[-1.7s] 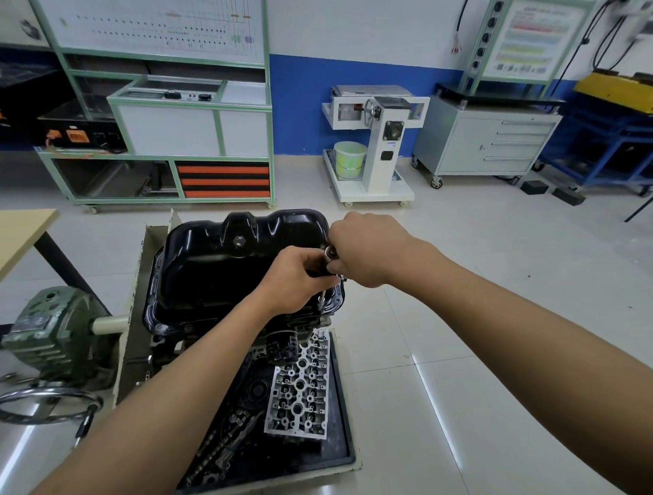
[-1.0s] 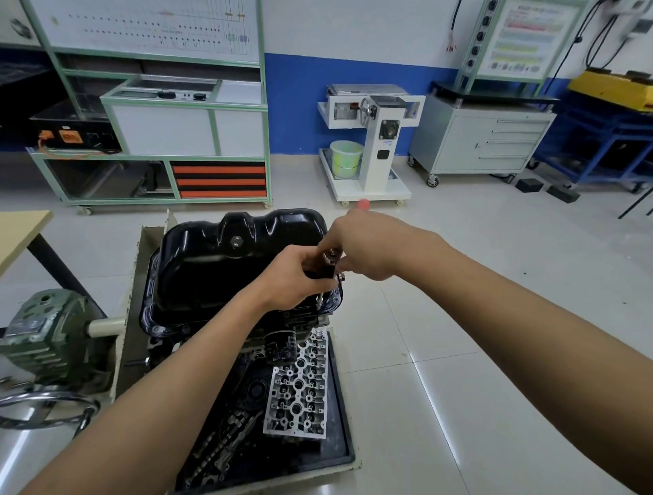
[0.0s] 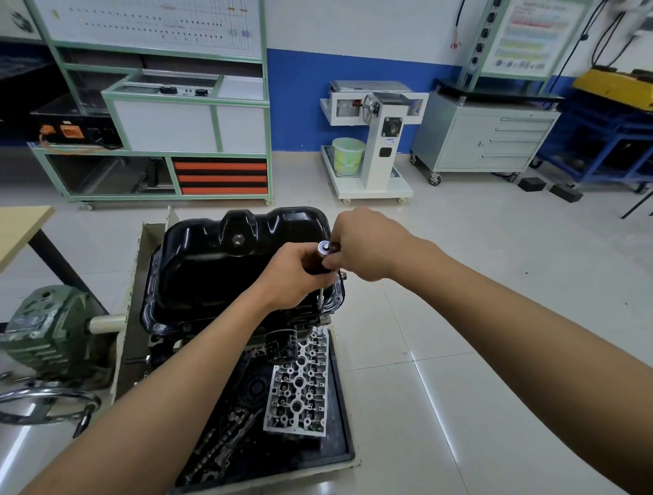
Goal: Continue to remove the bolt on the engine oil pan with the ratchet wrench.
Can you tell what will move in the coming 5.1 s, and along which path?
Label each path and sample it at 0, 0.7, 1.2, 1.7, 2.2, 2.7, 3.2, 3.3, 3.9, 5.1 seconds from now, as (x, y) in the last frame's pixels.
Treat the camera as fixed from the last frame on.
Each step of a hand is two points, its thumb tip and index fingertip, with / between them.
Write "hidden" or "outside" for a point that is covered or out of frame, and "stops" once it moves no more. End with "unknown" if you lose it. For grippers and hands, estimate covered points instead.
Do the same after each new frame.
red-handled ratchet wrench with socket extension: (325, 249) (335, 249) (339, 251) (333, 250) (333, 248) (336, 253) (332, 249) (330, 247) (332, 249) (334, 250)
right hand: (326, 260)/(345, 257) (324, 251)/(354, 248) (355, 252)/(353, 254) (347, 248)/(344, 246) (329, 264)/(357, 250) (353, 247)/(317, 249) (319, 261)/(351, 260) (324, 262)/(352, 255) (347, 248)/(321, 234) (354, 251)/(328, 242)

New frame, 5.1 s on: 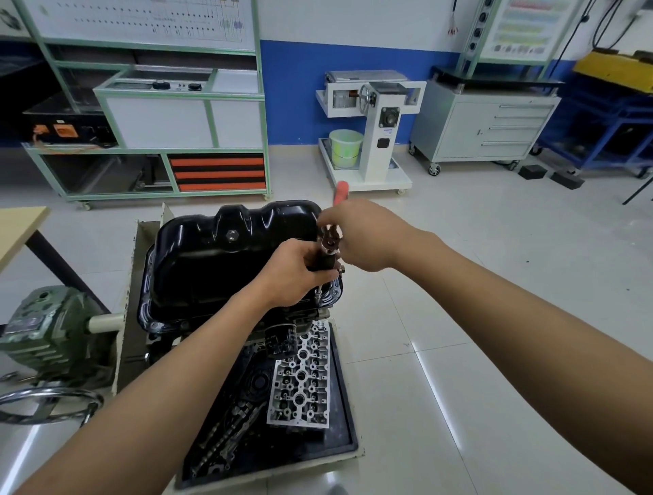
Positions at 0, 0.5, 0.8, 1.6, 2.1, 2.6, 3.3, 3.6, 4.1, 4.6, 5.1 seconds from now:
left hand: (333, 274)/(337, 266) (329, 266)/(322, 272) (330, 267)/(330, 258) (325, 269)/(312, 277) (327, 278)/(334, 268) (332, 272)/(329, 277) (331, 280)/(335, 273) (330, 276)/(335, 265) (332, 269)/(335, 267) (330, 278)/(335, 268) (334, 275)/(338, 263)
right hand: (349, 243)/(323, 235) (318, 243)/(347, 245) (337, 246)/(350, 233) (318, 251)/(346, 240) (347, 239)/(331, 232) (330, 250)/(343, 246) (357, 248)/(320, 249) (348, 245)/(328, 240) (322, 259)/(352, 251) (354, 239)/(316, 243) (333, 256)/(361, 248)

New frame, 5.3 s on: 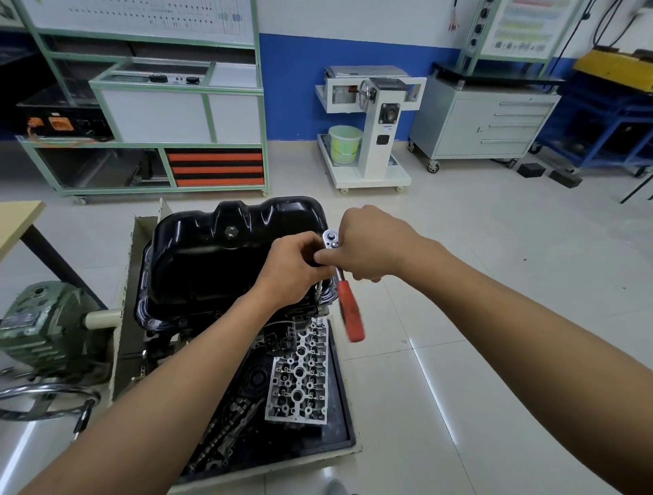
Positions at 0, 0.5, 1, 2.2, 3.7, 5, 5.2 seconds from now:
right hand: (319, 254)/(350, 256) (350, 240)/(317, 238) (336, 241)/(361, 231) (346, 236)/(351, 235) (326, 256)/(352, 246) (353, 233)/(344, 229) (354, 227)/(319, 219)

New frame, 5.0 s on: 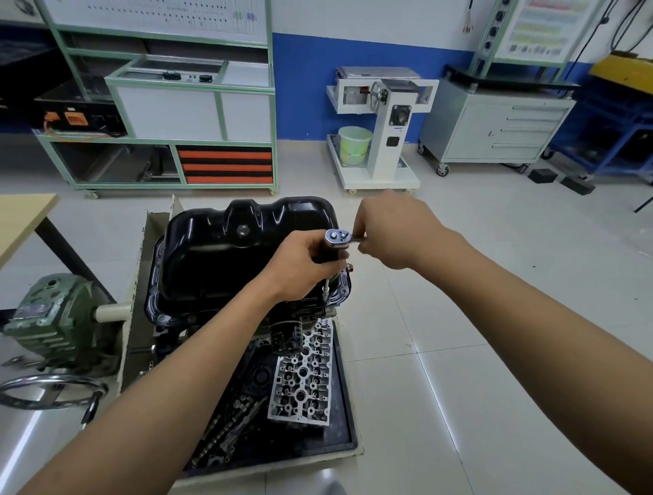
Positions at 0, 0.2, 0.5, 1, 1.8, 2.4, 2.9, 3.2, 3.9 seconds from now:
red-handled ratchet wrench with socket extension: (338, 239) (340, 239) (338, 235) (333, 243) (351, 242) (336, 248) (349, 240) (343, 241) (346, 248)
right hand: (365, 236)/(356, 231) (366, 230)/(331, 221) (372, 228)/(364, 228) (356, 294)/(361, 286) (378, 268)/(405, 266) (373, 251)/(374, 249) (371, 237)/(380, 232) (323, 288)/(353, 279) (363, 237)/(340, 225)

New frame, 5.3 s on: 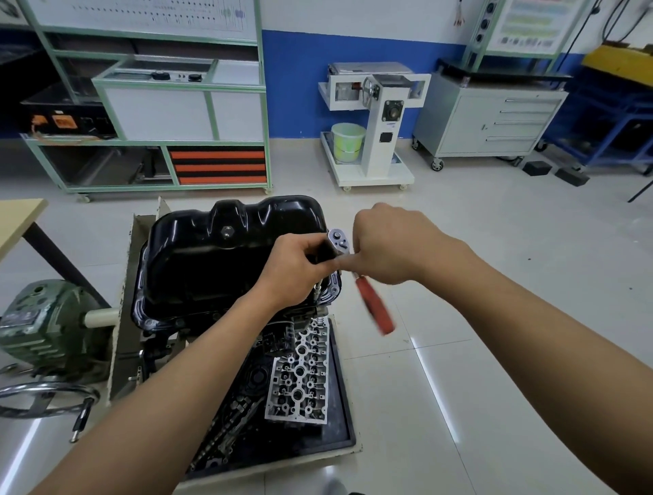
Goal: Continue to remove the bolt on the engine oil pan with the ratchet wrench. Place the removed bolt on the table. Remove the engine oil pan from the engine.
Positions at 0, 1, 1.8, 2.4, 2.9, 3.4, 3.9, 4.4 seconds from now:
red-handled ratchet wrench with socket extension: (339, 242) (358, 248) (364, 219) outside outside outside outside outside
small metal bolt: hidden hidden (281, 294) outside outside outside outside outside
left hand: (344, 262)/(343, 254) (321, 299)/(310, 294) (286, 295)/(287, 299) outside outside outside outside outside
right hand: (333, 255)/(370, 253) (349, 270)/(356, 255) (347, 247)/(353, 237) outside outside outside outside outside

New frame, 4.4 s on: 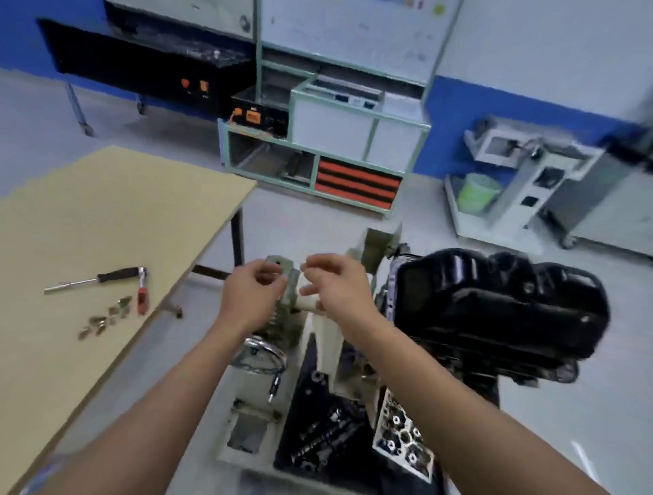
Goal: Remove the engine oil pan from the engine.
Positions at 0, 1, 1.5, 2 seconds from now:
black engine oil pan: (497, 309) (504, 307) (455, 230) (167, 217)
left hand: (284, 278)/(282, 272) (452, 263)/(438, 252) (402, 192)/(383, 193) (50, 192)/(72, 203)
right hand: (305, 271)/(300, 264) (595, 292)/(570, 279) (545, 201)/(517, 189) (225, 158)/(219, 159)

